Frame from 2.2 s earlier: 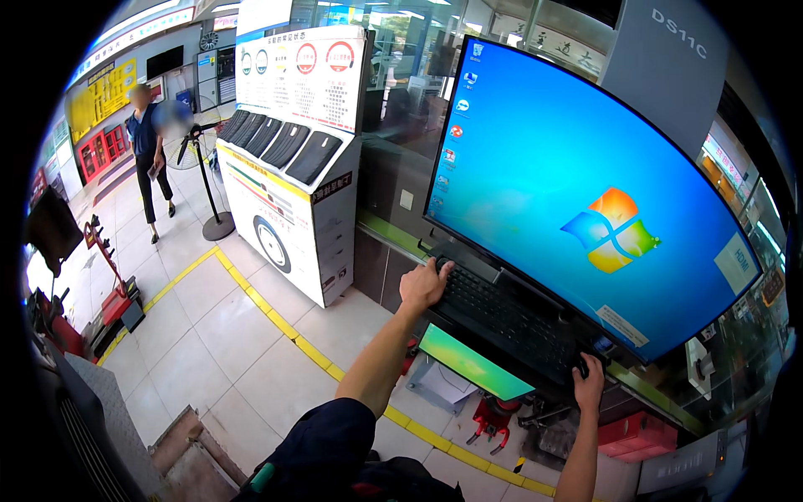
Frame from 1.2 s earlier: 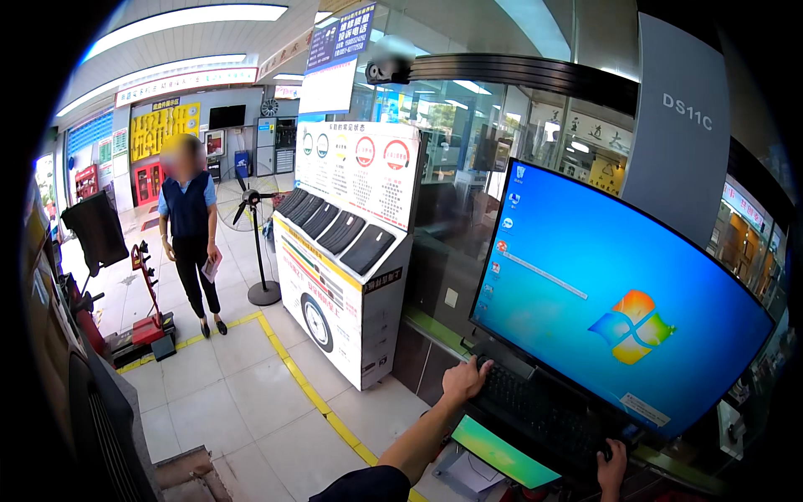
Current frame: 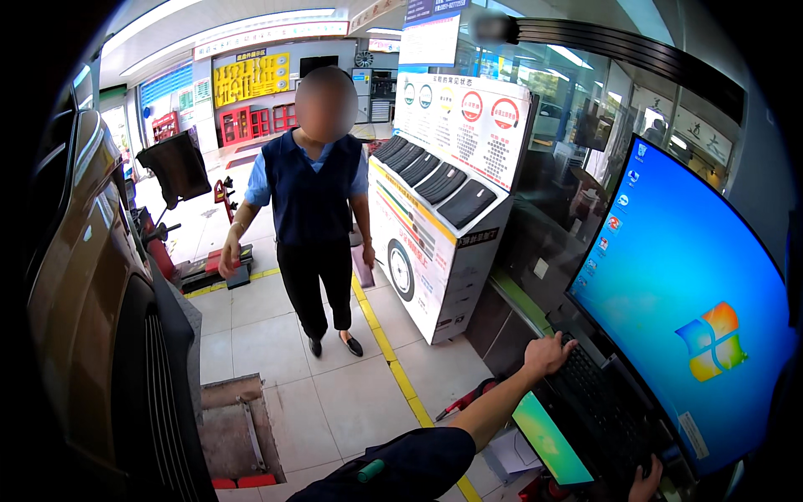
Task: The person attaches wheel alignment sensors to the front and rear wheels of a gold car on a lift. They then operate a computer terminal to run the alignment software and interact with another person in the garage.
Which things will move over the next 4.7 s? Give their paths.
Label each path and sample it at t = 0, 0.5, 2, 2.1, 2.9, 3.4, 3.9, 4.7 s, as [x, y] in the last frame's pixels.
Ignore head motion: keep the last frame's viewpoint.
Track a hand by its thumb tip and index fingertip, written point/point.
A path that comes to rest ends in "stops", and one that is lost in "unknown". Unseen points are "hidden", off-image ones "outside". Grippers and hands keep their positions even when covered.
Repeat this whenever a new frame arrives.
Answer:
left hand: [577, 341]/[559, 338] [576, 341]/[558, 339] [509, 373]/[501, 365] [473, 424]/[468, 416] outside outside unknown

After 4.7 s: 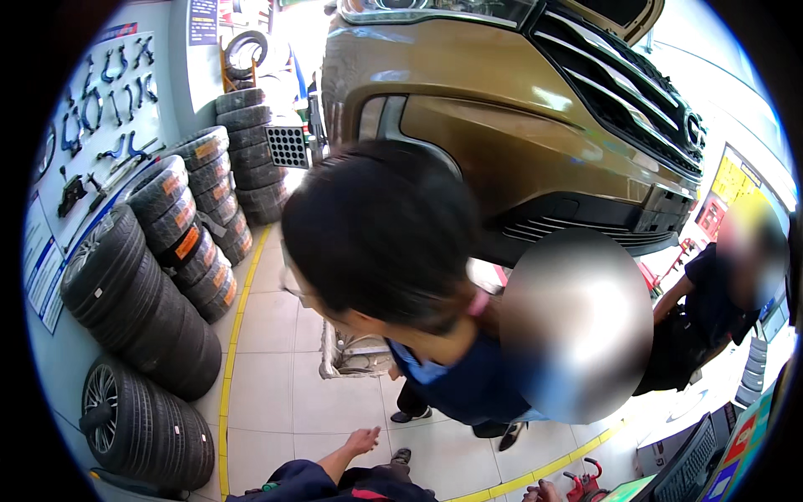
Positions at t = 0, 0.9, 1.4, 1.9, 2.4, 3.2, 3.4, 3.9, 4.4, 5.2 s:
left hand: [377, 427]/[375, 439] [319, 456]/[320, 466] [306, 450]/[308, 459] [308, 438]/[309, 446] [315, 437]/[315, 445] [397, 422]/[392, 425] [420, 416]/[415, 420] [504, 380]/[497, 384] [550, 363]/[543, 368] [542, 363]/[535, 368]
right hand: outside/[545, 497] [444, 464]/[457, 453] [368, 434]/[379, 426] [371, 432]/[375, 423] [407, 461]/[419, 451] outside outside outside outside outside

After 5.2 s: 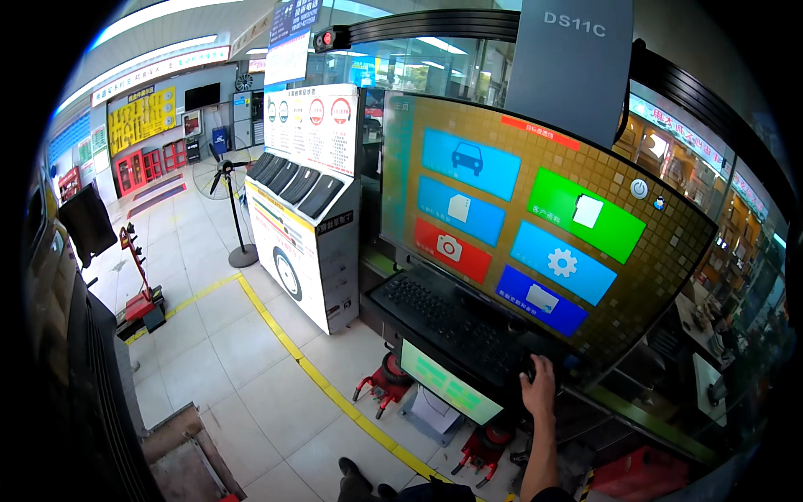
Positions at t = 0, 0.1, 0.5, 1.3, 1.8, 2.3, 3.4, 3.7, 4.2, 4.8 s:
left hand: outside outside outside outside outside outside outside outside outside outside/[315, 501]

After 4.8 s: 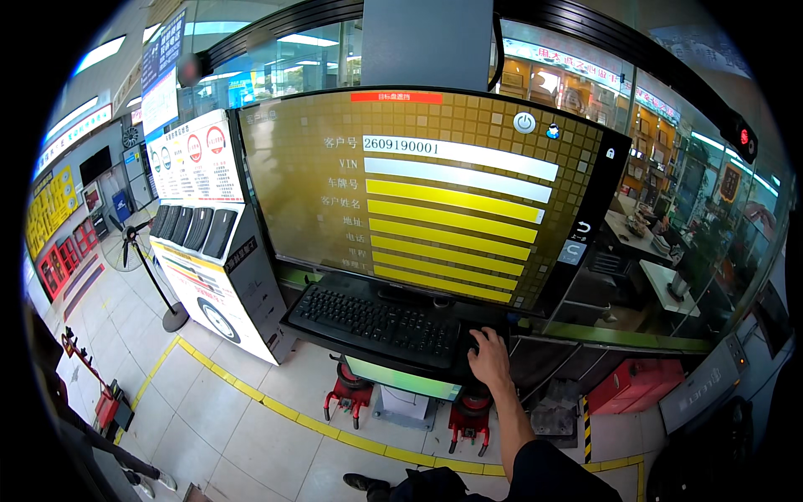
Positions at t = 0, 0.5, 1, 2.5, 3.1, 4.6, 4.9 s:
right hand: [473, 350]/[474, 330] [475, 350]/[477, 331] [471, 348]/[471, 331] [473, 347]/[471, 334] [472, 347]/[471, 331] outside unknown

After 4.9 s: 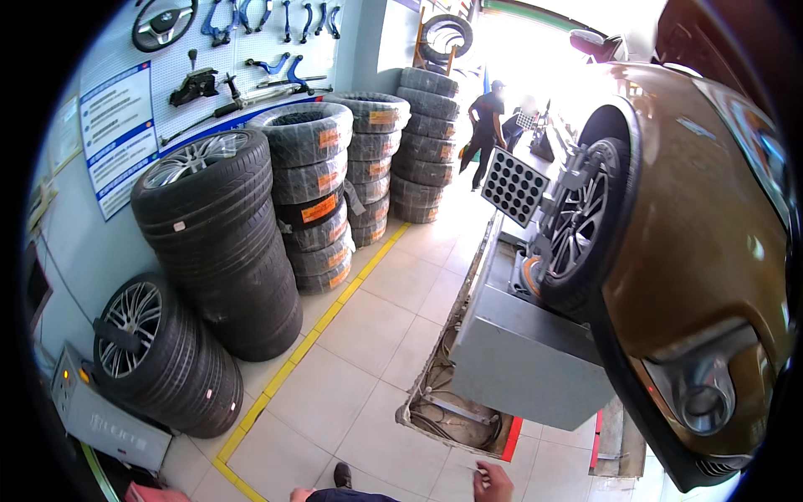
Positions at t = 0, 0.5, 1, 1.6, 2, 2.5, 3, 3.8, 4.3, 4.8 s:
left hand: [306, 487]/[307, 496] [304, 361]/[304, 369] [323, 294]/[322, 302] [394, 195]/[392, 199] [444, 185]/[443, 189] [480, 155]/[479, 159] [472, 147]/[470, 149] [491, 132]/[490, 133] [512, 137]/[512, 139] [529, 138]/[530, 138]
right hand: [483, 467]/[483, 463] [383, 315]/[383, 313] [423, 192]/[423, 189] [487, 196]/[488, 197] [496, 152]/[498, 152] [515, 158]/[517, 160] [504, 137]/[504, 137] [517, 129]/[517, 133] [534, 130]/[533, 133] [544, 127]/[543, 128]

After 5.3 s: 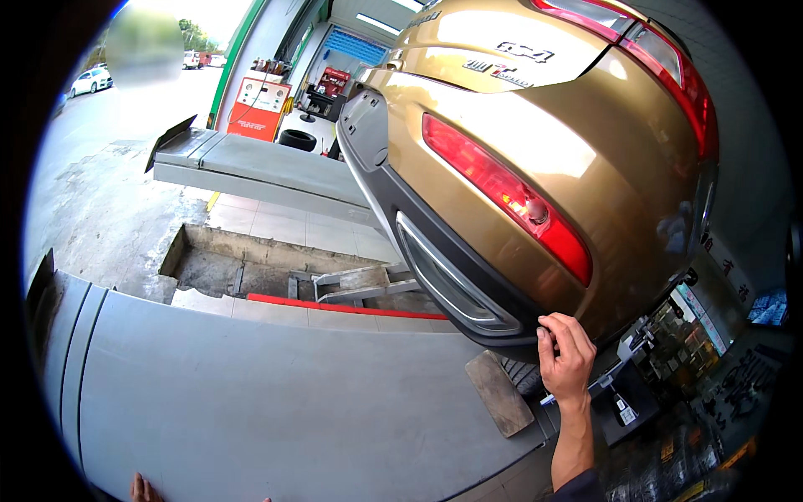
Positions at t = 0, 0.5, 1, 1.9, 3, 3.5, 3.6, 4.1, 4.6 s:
left hand: outside outside outside outside outside/[251, 497] outside outside outside/[265, 499] outside/[265, 501]
right hand: [549, 333]/[550, 325] [555, 258]/[554, 233] [542, 247]/[553, 239] [528, 228]/[526, 209] [577, 376]/[582, 365] [586, 399]/[589, 390] [588, 401]/[590, 393] [572, 391]/[582, 369] [541, 302]/[572, 257]

